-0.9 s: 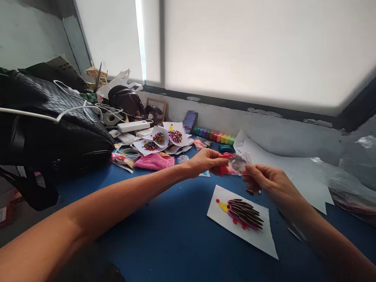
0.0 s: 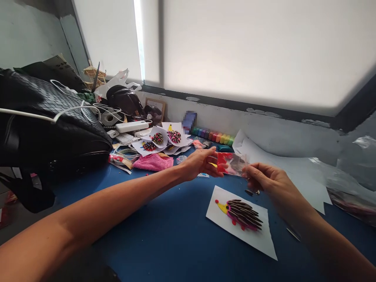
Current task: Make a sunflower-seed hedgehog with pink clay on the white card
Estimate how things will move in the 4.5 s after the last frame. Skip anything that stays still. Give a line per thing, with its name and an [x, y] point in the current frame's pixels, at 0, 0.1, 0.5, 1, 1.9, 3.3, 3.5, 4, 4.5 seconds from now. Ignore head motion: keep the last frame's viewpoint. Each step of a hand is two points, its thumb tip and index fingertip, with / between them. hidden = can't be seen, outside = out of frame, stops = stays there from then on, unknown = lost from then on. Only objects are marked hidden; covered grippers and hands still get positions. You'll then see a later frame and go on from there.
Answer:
small clear plastic bag of red clay: [230, 164] [232, 168] [230, 174] [228, 178] [235, 178] [230, 180] [232, 177] [237, 175] [238, 175]
left hand: [225, 146]/[224, 162] [230, 155]/[226, 164] [235, 170]/[229, 173] [239, 170]/[231, 177] [240, 167]/[230, 173] [238, 168]/[228, 175] [237, 169]/[228, 174] [241, 179]/[232, 172] [242, 180]/[233, 182]
right hand: [242, 166]/[242, 175] [244, 165]/[243, 178] [236, 173]/[236, 180] [233, 175]/[236, 184] [235, 167]/[237, 176] [229, 175]/[228, 173] [232, 171]/[231, 173] [231, 173]/[232, 174] [231, 175]/[230, 173]

